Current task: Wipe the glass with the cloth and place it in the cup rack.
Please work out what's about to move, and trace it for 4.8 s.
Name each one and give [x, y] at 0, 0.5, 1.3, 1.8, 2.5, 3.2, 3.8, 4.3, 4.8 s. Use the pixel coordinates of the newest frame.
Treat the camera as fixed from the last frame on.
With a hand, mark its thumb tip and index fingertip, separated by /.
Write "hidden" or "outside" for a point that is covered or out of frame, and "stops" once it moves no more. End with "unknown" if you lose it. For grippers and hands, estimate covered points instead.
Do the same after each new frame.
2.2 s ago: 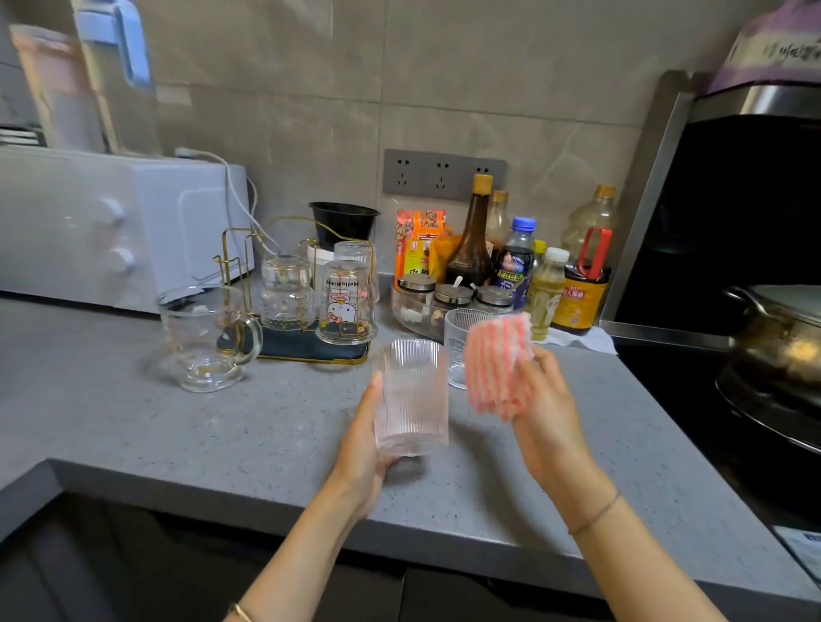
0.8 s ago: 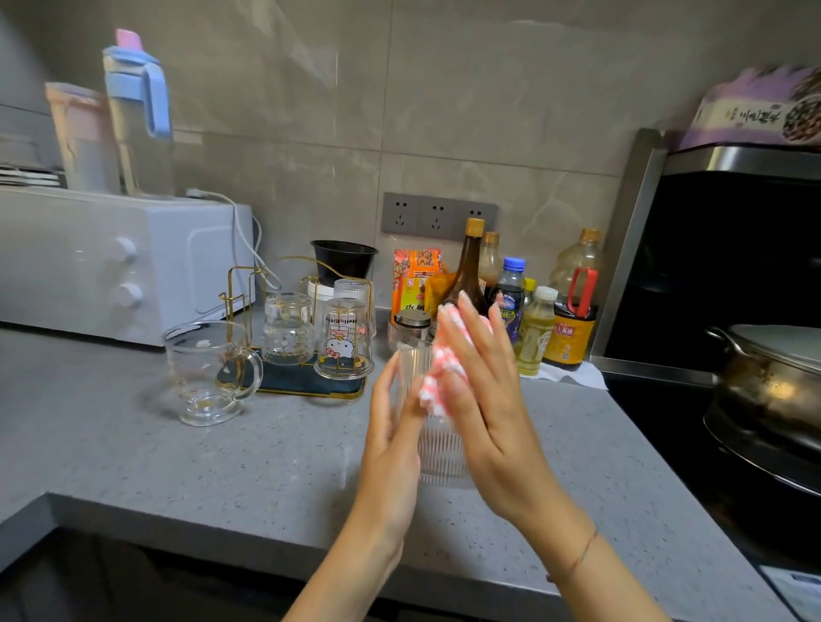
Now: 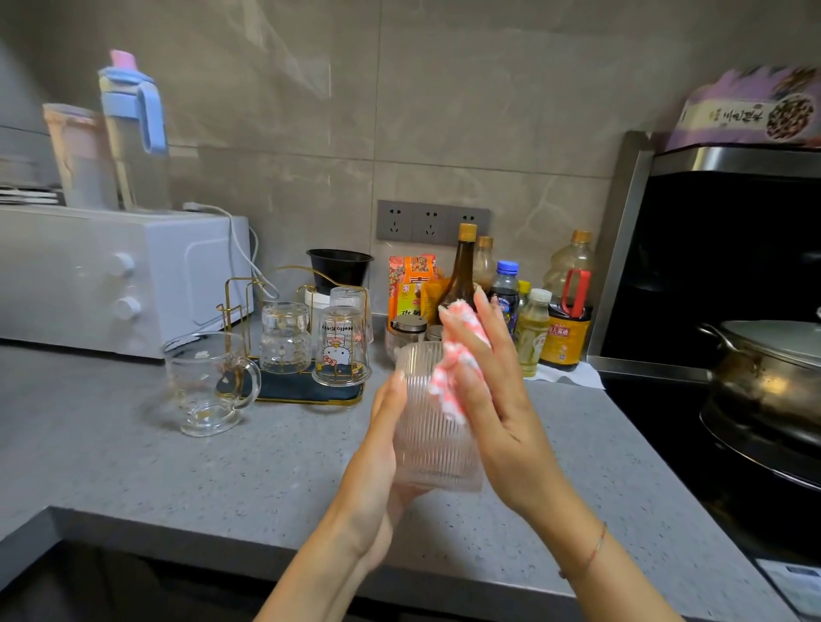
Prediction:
ribbed clear drinking glass: [436, 418] [413, 386] [410, 391] [432, 418] [418, 392] [399, 398] [420, 429] [404, 414] [425, 433]
pink and white striped cloth: [457, 359] [415, 442] [410, 445] [453, 364] [406, 453] [398, 446] [432, 386] [407, 466] [437, 401]
left hand: [404, 375]/[439, 364] [409, 357]/[456, 377] [382, 342]/[452, 368] [406, 363]/[453, 367] [384, 354]/[460, 390] [373, 357]/[440, 378] [393, 378]/[444, 383] [380, 370]/[447, 387] [410, 379]/[455, 382]
right hand: [460, 360]/[444, 304] [414, 457]/[398, 386] [411, 455]/[397, 382] [457, 362]/[473, 293] [413, 452]/[395, 383] [407, 444]/[390, 377] [442, 372]/[424, 324] [412, 466]/[397, 398] [443, 395]/[428, 340]

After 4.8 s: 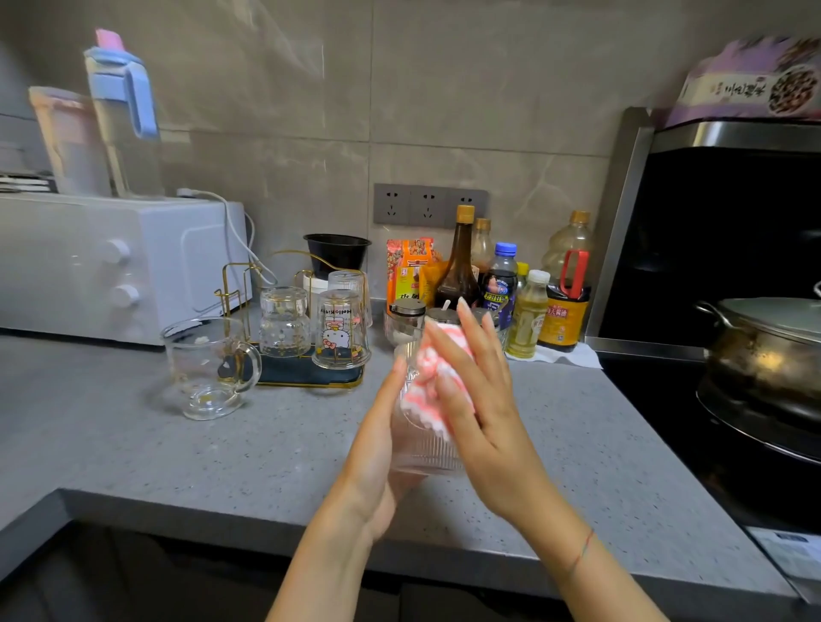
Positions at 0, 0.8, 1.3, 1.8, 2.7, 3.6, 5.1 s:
ribbed clear drinking glass: [425, 410] [430, 383] [429, 393] [433, 377] [425, 380] [421, 376] [435, 398]
pink and white striped cloth: [436, 378] [436, 406] [435, 402] [432, 413] [424, 420] [410, 430] [458, 372]
left hand: [410, 358]/[454, 360] [421, 347]/[472, 364] [417, 356]/[469, 362] [413, 350]/[472, 365] [393, 355]/[458, 359] [393, 355]/[457, 377] [409, 350]/[468, 364]
right hand: [442, 372]/[426, 318] [448, 392]/[426, 339] [449, 388]/[430, 334] [445, 399]/[422, 342] [431, 407]/[415, 347] [421, 421]/[397, 369] [461, 377]/[464, 312]

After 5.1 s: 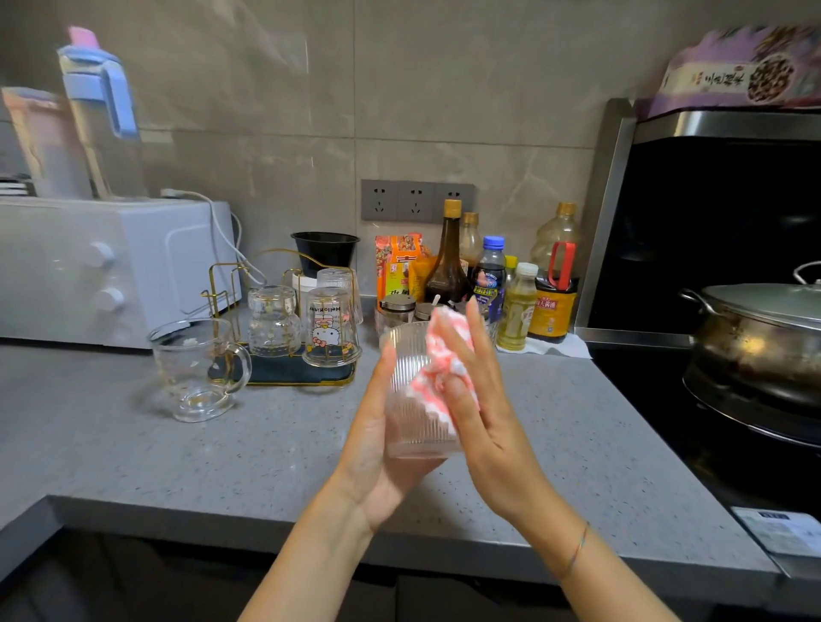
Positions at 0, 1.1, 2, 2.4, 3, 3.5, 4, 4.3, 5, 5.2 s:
ribbed clear drinking glass: [422, 391] [436, 411] [439, 463] [423, 441] [441, 450] [432, 457] [442, 450] [441, 436] [450, 426] [441, 420]
pink and white striped cloth: [443, 364] [461, 340] [451, 462] [439, 461] [448, 443] [436, 468] [450, 442] [445, 442] [454, 423] [444, 430]
left hand: [395, 345]/[455, 356] [417, 356]/[439, 362] [397, 393]/[457, 440] [394, 393]/[407, 406] [418, 423]/[418, 403] [404, 400]/[423, 428] [413, 422]/[419, 412] [404, 382]/[440, 429] [416, 396]/[420, 369] [396, 369]/[447, 425]
right hand: [445, 369]/[447, 305] [464, 310]/[434, 311] [453, 501]/[434, 463] [413, 525]/[387, 445] [424, 485]/[406, 436] [413, 531]/[386, 453] [433, 469]/[406, 435] [424, 477]/[403, 451] [437, 456]/[415, 411] [430, 470]/[403, 425]

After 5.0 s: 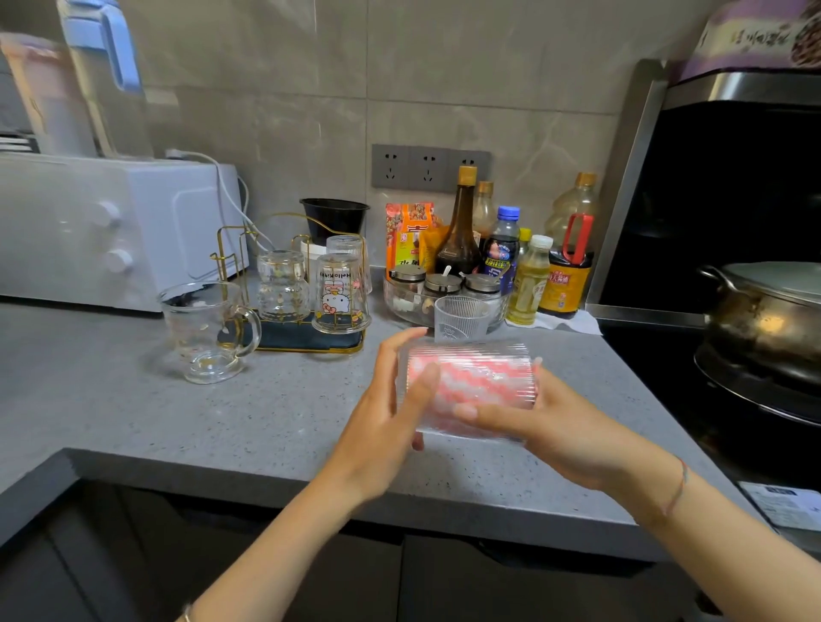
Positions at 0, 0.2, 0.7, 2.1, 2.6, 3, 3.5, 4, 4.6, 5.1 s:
ribbed clear drinking glass: [466, 389] [456, 384] [457, 403] [461, 386] [472, 380] [459, 378] [458, 374] [451, 373] [471, 407] [449, 404]
pink and white striped cloth: [471, 386] [460, 393] [470, 389] [466, 390] [478, 371] [464, 385] [462, 372] [461, 377] [483, 393] [494, 339]
left hand: [433, 357]/[435, 333] [412, 332]/[460, 390] [428, 359]/[433, 368] [431, 338]/[439, 362] [458, 369]/[444, 324] [419, 326]/[448, 358] [437, 358]/[431, 319] [431, 333]/[426, 339] [429, 333]/[479, 378] [447, 358]/[470, 384]
right hand: [453, 417]/[431, 373] [444, 431]/[418, 387] [446, 434]/[419, 380] [448, 414]/[421, 374] [461, 388]/[438, 355] [445, 409]/[430, 386] [450, 375]/[429, 351] [440, 415]/[423, 376] [488, 420]/[457, 389] [495, 318]/[473, 317]

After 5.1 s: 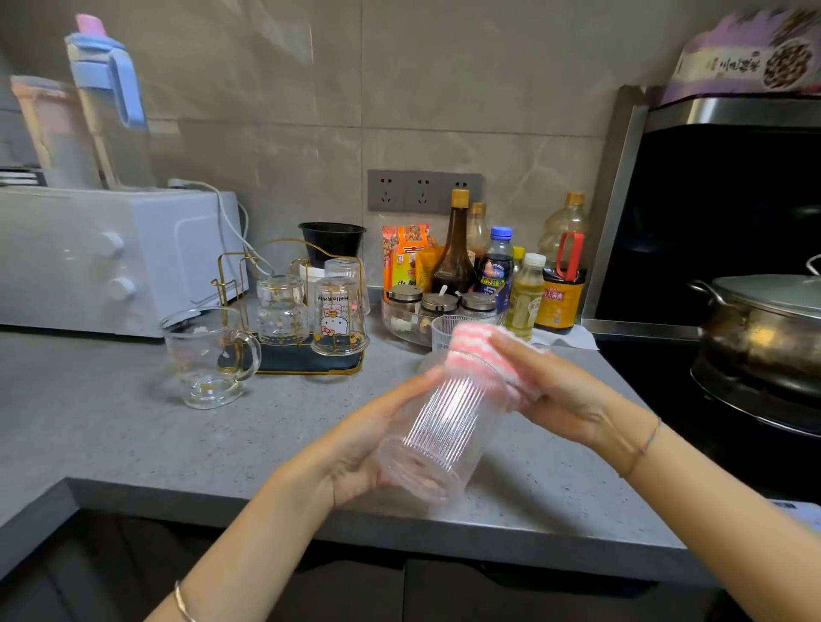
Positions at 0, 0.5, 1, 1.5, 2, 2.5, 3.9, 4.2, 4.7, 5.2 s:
ribbed clear drinking glass: [445, 426] [427, 379] [410, 360] [404, 344] [405, 342] [418, 382] [448, 375] [453, 365] [455, 356] [461, 352]
pink and white striped cloth: [488, 360] [433, 341] [436, 359] [435, 357] [434, 352] [479, 337] [480, 332] [498, 338] [498, 323] [506, 317]
left hand: [442, 381]/[466, 405] [402, 323]/[457, 358] [391, 314]/[461, 358] [378, 294]/[453, 344] [383, 300]/[450, 342] [397, 345]/[433, 358] [480, 403]/[445, 334] [454, 364]/[486, 368] [490, 393]/[450, 307] [482, 367]/[466, 331]
right hand: [487, 340]/[466, 339] [454, 360]/[441, 302] [418, 418]/[398, 371] [413, 414]/[394, 368] [422, 405]/[406, 359] [501, 288]/[458, 336] [458, 296]/[460, 340] [484, 294]/[480, 340] [472, 287]/[471, 322] [489, 281]/[482, 313]

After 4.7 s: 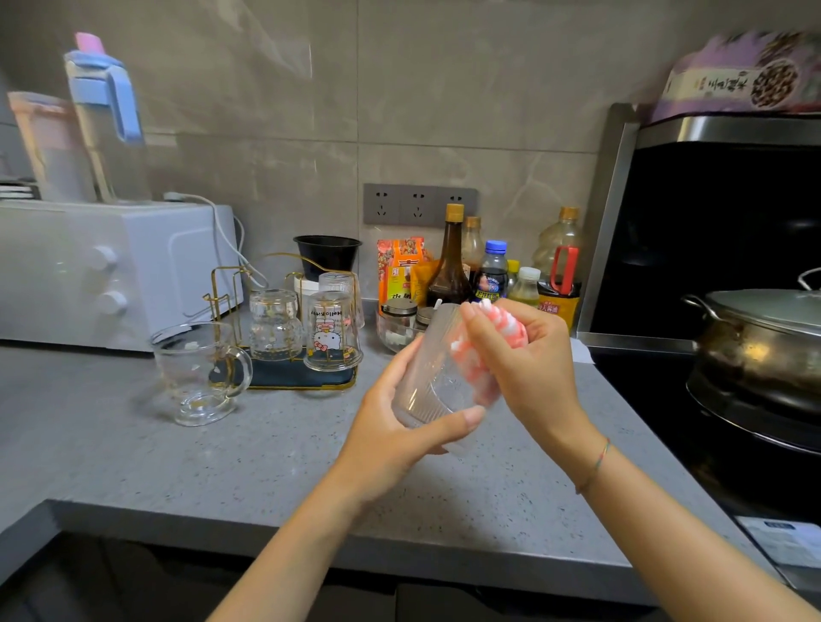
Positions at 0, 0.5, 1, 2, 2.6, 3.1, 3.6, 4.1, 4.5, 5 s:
ribbed clear drinking glass: [448, 377] [453, 373] [449, 367] [443, 356] [443, 363] [450, 357] [440, 364] [449, 362] [440, 380] [399, 386]
pink and white striped cloth: [491, 344] [499, 337] [494, 329] [492, 319] [485, 326] [494, 317] [481, 322] [494, 321] [472, 332] [501, 401]
left hand: [482, 417]/[443, 327] [473, 392]/[459, 350] [444, 376]/[472, 360] [409, 344]/[487, 372] [483, 393]/[431, 305] [411, 327]/[465, 349] [477, 395]/[451, 335] [443, 343]/[456, 327] [474, 405]/[449, 333] [401, 394]/[418, 380]
right hand: [464, 307]/[464, 343] [481, 300]/[475, 332] [469, 289]/[477, 336] [483, 287]/[478, 327] [463, 289]/[461, 320] [479, 279]/[471, 318] [455, 285]/[457, 326] [466, 278]/[467, 316] [450, 292]/[448, 334] [505, 357]/[491, 370]

